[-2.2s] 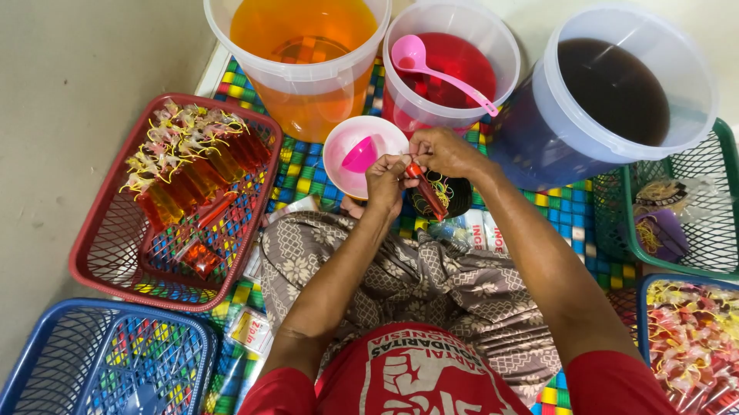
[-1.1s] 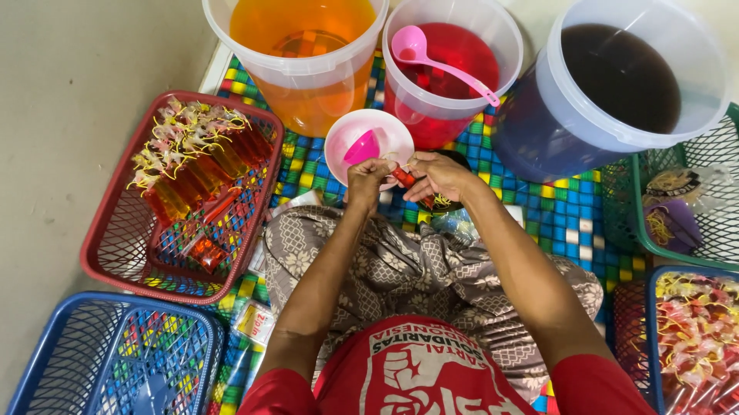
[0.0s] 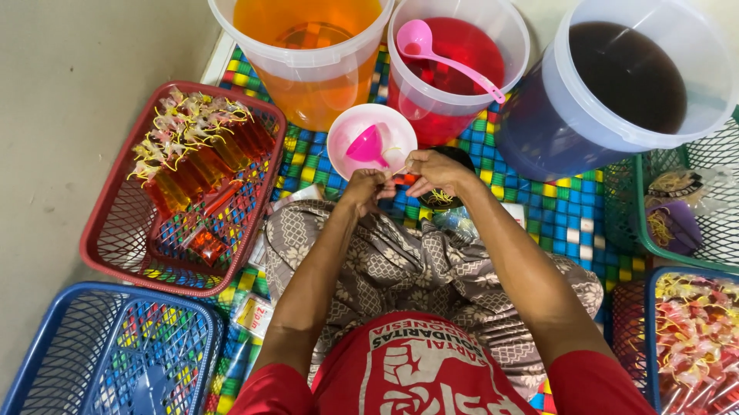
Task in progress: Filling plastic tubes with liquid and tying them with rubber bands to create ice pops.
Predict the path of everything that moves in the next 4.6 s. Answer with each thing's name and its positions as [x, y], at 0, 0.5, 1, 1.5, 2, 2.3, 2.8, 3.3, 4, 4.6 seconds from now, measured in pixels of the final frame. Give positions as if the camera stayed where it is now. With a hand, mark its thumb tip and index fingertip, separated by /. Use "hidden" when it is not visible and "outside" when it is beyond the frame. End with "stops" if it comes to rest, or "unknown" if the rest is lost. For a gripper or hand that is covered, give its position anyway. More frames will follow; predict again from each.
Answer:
red filled ice pop tube: [403, 180] [405, 143] [442, 149] [395, 179] [386, 171] [394, 154] [420, 134] [449, 127] [415, 166] [414, 160]
yellow rubber band: hidden [401, 140] [410, 155] [407, 149] [398, 147] [398, 144] [413, 136] [413, 141] [421, 130] [411, 133]
left hand: [387, 172]/[386, 178] [388, 137]/[388, 145] [409, 134]/[406, 143] [396, 141]/[392, 147] [382, 144]/[381, 149] [378, 140]/[375, 146] [392, 131]/[391, 138] [408, 125]/[407, 133] [406, 129]/[403, 134] [389, 129]/[387, 137]
right hand: [407, 163]/[403, 171] [415, 135]/[416, 137] [431, 157]/[428, 164] [426, 146]/[425, 153] [416, 142]/[411, 150] [417, 139]/[412, 144] [437, 138]/[437, 134] [457, 133]/[446, 134] [447, 119]/[447, 127] [434, 127]/[431, 135]

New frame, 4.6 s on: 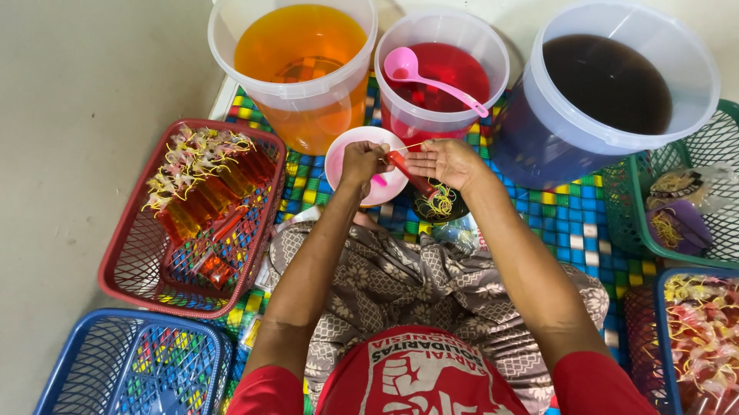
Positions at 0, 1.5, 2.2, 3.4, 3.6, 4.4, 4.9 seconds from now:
red filled ice pop tube: [410, 173] [423, 164] [418, 161] [390, 175] [382, 158] [373, 160] [389, 176]
yellow rubber band: [405, 148] [385, 163] [389, 166] [390, 155] [388, 158] [378, 146] [386, 162]
left hand: [384, 145]/[384, 153] [384, 151]/[381, 157] [388, 152]/[387, 155] [384, 149]/[381, 154] [382, 150]/[376, 153] [369, 142]/[367, 144] [380, 157]/[375, 156]
right hand: [427, 140]/[424, 148] [420, 144]/[414, 150] [389, 175]/[387, 180] [407, 150]/[407, 155] [407, 152]/[406, 157] [392, 148]/[390, 152] [414, 167]/[407, 159]

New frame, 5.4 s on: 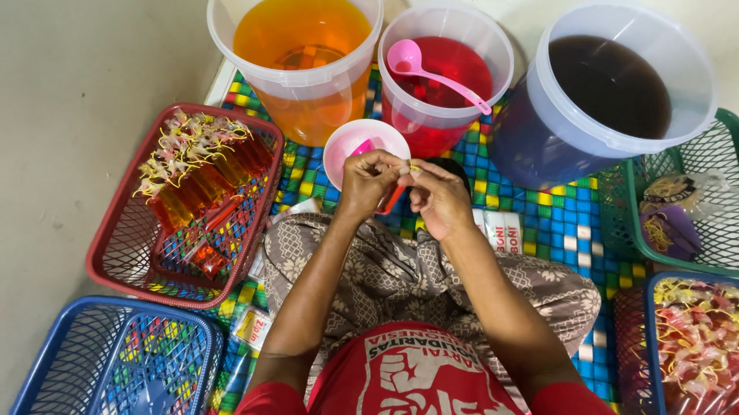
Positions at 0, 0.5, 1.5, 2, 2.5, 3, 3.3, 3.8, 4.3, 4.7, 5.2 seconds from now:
red filled ice pop tube: [393, 196] [396, 200] [405, 188] [412, 202] [413, 195] [424, 180] [420, 185] [423, 171] [416, 164] [411, 160] [405, 162]
yellow rubber band: [411, 168] [401, 174] [413, 160] [417, 167] [428, 169] [436, 161] [428, 164] [427, 155] [410, 173] [414, 167] [416, 179]
left hand: [403, 171]/[401, 164] [397, 180]/[394, 172] [414, 165]/[412, 168] [407, 167]/[411, 163] [414, 171]/[420, 170] [426, 164]/[423, 166] [421, 166]/[420, 151] [419, 145]/[423, 146] [402, 131]/[404, 133] [402, 127]/[403, 128] [397, 123]/[400, 124]
right hand: [416, 171]/[413, 160] [406, 180]/[405, 173] [416, 161]/[412, 162] [426, 165]/[420, 166] [437, 167]/[432, 165] [445, 158]/[448, 163] [436, 160]/[434, 163] [434, 157]/[428, 159] [417, 185]/[408, 186] [426, 184]/[416, 186] [430, 186]/[420, 190]

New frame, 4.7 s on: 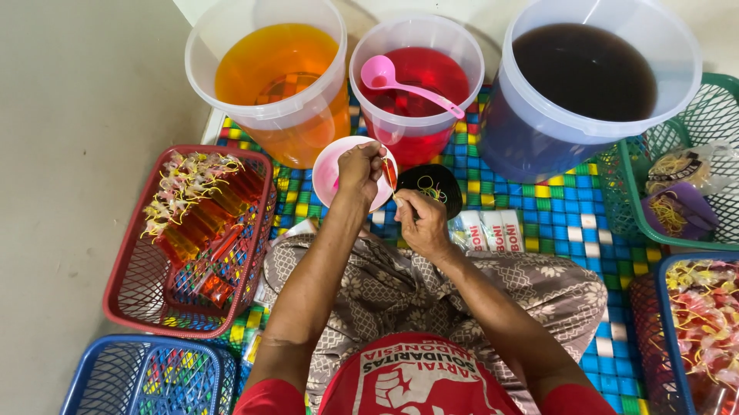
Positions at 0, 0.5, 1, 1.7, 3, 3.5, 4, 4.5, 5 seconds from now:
red filled ice pop tube: [389, 173] [383, 176] [376, 182] [388, 199] [205, 193] [198, 211] [202, 212] [203, 208] hidden
yellow rubber band: [389, 180] [392, 191] [393, 197] [375, 174] hidden hidden hidden hidden hidden
slim red ice pop tube: [226, 242] [226, 242] [226, 242] [226, 242] [226, 242] [226, 242] [226, 242] [226, 242] [226, 257]
left hand: [376, 143]/[376, 144] [370, 140]/[372, 140] [359, 145]/[362, 145] [371, 173]/[376, 166] [211, 186]/[211, 186] [197, 200]/[196, 200] [199, 204]/[199, 205] [200, 204]/[196, 205] [228, 245]/[215, 239]
right hand: [399, 196]/[389, 199] [402, 198]/[394, 202] [401, 202]/[393, 204] [381, 170]/[375, 173] [321, 182]/[318, 180] [243, 180]/[239, 178] [226, 194]/[222, 194] [219, 203]/[217, 203] [243, 189]/[241, 188]

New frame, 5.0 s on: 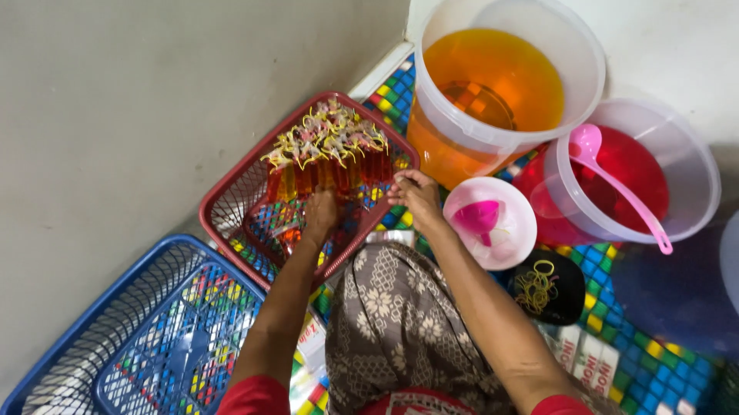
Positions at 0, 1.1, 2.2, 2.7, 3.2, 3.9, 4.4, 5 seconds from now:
empty clear plastic tube: hidden hidden hidden [485, 239] [519, 243] [538, 264] [520, 244] [536, 268]
slim red ice pop tube: [322, 210] [322, 169] hidden hidden hidden hidden hidden hidden
left hand: [343, 209]/[335, 196] [336, 177]/[326, 169] [481, 239]/[478, 243] [485, 240]/[484, 237] [537, 241]/[540, 209] [548, 247]/[550, 242] [522, 198]/[522, 196] [536, 261]/[544, 265]
right hand: [399, 177]/[395, 174] [454, 217]/[452, 215] [556, 282]/[550, 281] [537, 263]/[535, 258] [523, 254]/[523, 246] [541, 269]/[538, 264] [526, 279]/[523, 279] [552, 261]/[540, 266]

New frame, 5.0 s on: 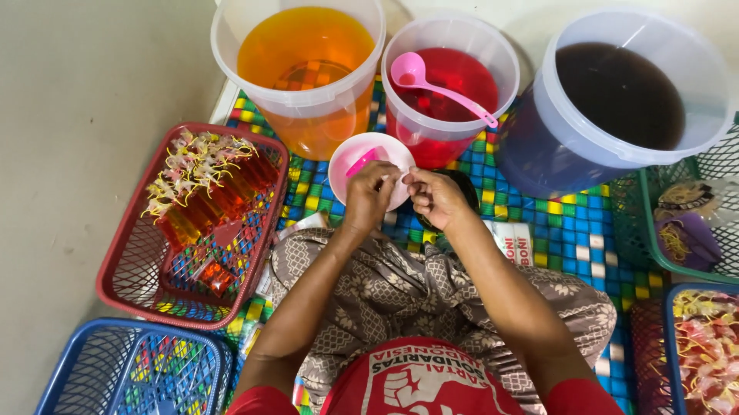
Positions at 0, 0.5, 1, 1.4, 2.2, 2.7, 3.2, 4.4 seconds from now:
pink plastic funnel: [361, 163] [361, 163] [371, 169] [407, 141] [468, 130] [466, 133] [473, 133] [457, 151]
empty clear plastic tube: [402, 181] [401, 183] [375, 162] [385, 162] [405, 162] [407, 163] [410, 160] [414, 174]
left hand: [396, 175]/[402, 175] [387, 168]/[383, 155] [365, 152]/[365, 146] [385, 156]/[375, 135] [413, 168]/[406, 158] [418, 169]/[416, 156] [422, 162]/[429, 140] [426, 187]/[425, 170]
right hand: [414, 170]/[409, 179] [402, 161]/[398, 162] [375, 182]/[382, 175] [415, 168]/[417, 165] [472, 159]/[479, 156] [468, 164]/[477, 158] [475, 163]/[482, 160] [461, 176]/[471, 170]

